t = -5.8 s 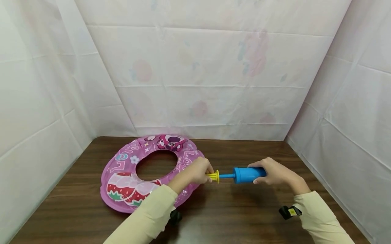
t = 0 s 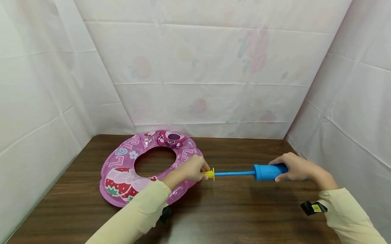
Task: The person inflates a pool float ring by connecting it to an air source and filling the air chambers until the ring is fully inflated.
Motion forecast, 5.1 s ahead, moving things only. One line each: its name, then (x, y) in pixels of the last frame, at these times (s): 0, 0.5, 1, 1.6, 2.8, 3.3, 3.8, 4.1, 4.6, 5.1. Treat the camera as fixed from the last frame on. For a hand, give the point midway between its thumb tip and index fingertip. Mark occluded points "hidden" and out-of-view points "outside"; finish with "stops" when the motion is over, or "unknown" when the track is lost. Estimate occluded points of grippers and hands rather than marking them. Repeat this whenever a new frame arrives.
blue and yellow hand air pump: (261, 173) (255, 175) (244, 176) (226, 175) (244, 172) (258, 170) (260, 169) (247, 171) (227, 172) (227, 172)
right hand: (267, 174) (259, 176) (247, 177) (226, 176) (247, 173) (263, 171) (264, 168) (250, 170) (227, 173) (227, 172)

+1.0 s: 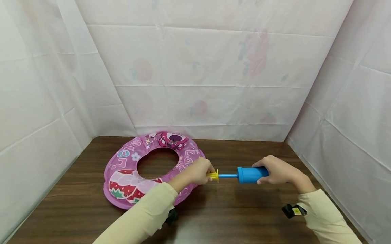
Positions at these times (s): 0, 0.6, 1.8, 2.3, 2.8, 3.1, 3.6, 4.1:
blue and yellow hand air pump: (247, 175) (230, 174) (247, 172) (260, 169) (262, 168) (250, 170) (231, 172) (230, 171)
right hand: (250, 176) (230, 176) (250, 172) (265, 170) (267, 167) (253, 170) (231, 172) (230, 172)

